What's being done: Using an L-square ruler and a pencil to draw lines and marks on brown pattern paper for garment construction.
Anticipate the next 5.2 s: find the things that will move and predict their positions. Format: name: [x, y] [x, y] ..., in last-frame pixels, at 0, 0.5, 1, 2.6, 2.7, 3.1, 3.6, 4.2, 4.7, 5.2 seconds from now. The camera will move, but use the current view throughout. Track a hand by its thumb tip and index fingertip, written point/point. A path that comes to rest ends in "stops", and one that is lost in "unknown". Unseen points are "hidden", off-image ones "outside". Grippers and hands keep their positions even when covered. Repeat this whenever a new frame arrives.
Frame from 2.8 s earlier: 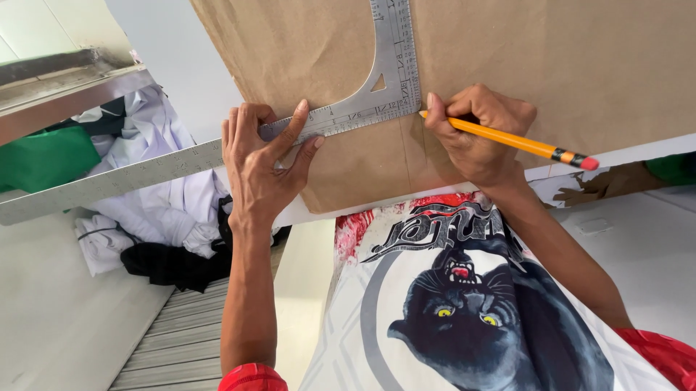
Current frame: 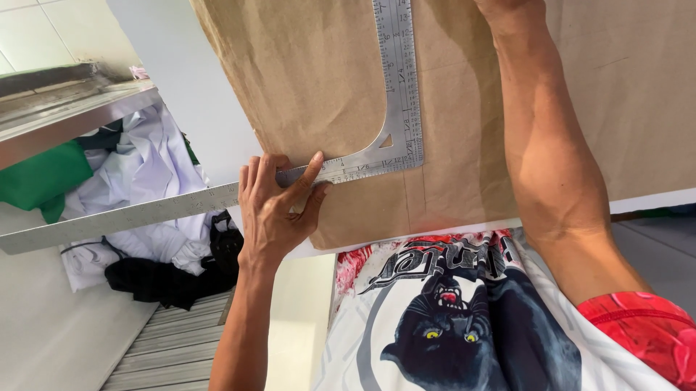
metal L-square ruler: [398, 152] [397, 154] [397, 152] hidden [380, 10] outside outside outside stops
yellow pencil: hidden hidden hidden [687, 237] [687, 239] [660, 238] [688, 168] [662, 148] [665, 142] [665, 136]

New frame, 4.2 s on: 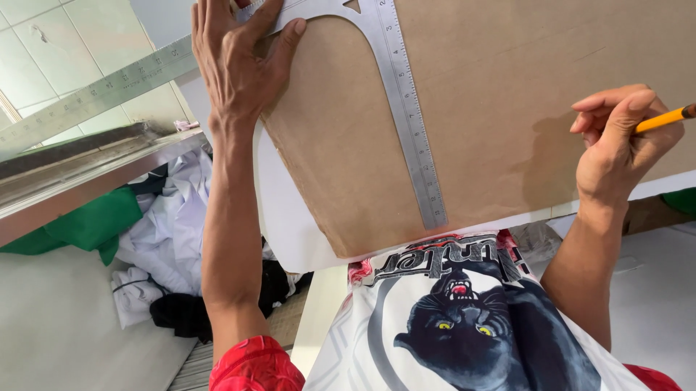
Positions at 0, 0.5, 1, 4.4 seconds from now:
yellow pencil: [655, 123] [656, 117] [655, 111] outside
left hand: [301, 17]/[284, 3] [299, 16]/outside [300, 17]/outside [289, 21]/[266, 7]
right hand: [638, 89]/[585, 119] [640, 82]/[588, 113] [639, 77]/[586, 109] outside/[609, 18]

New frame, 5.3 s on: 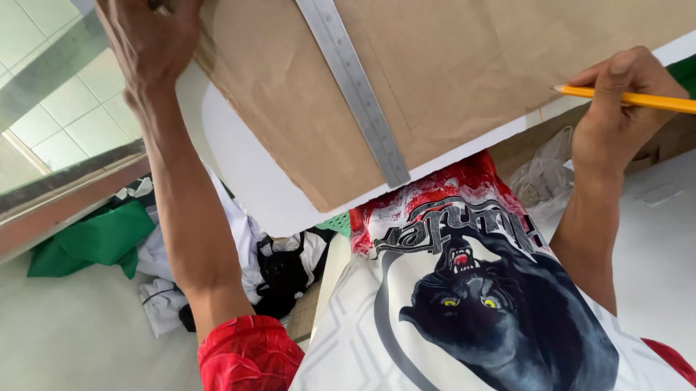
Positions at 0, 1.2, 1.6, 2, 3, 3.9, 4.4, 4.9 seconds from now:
metal L-square ruler: [322, 16] [365, 104] [366, 103] [365, 103] [368, 104] [371, 106] [371, 104] [357, 101]
yellow pencil: [636, 100] [483, 160] [480, 158] [478, 157] [482, 157] [498, 78] [503, 92] [631, 129]
left hand: outside/[172, 1] [311, 126]/[298, 107] [314, 125]/[299, 104] [312, 124]/[300, 104] [311, 121]/[304, 104] [314, 121]/[301, 110] [315, 122]/[304, 108] [304, 130]/[290, 111]
right hand: [617, 58]/[580, 82] [432, 134]/[450, 111] [430, 131]/[446, 110] [430, 128]/[444, 110] [441, 128]/[446, 112] [413, 84]/[442, 89] [409, 86]/[430, 99] [577, 96]/[570, 123]

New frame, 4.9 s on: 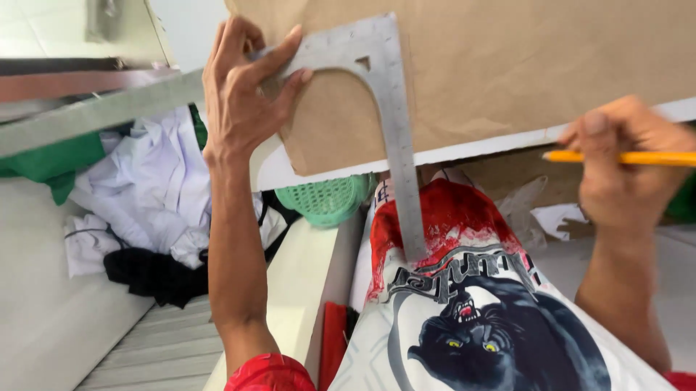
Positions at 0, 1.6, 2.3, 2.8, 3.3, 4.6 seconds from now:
metal L-square ruler: [375, 52] hidden outside outside outside outside
yellow pencil: [636, 157] hidden outside outside outside outside

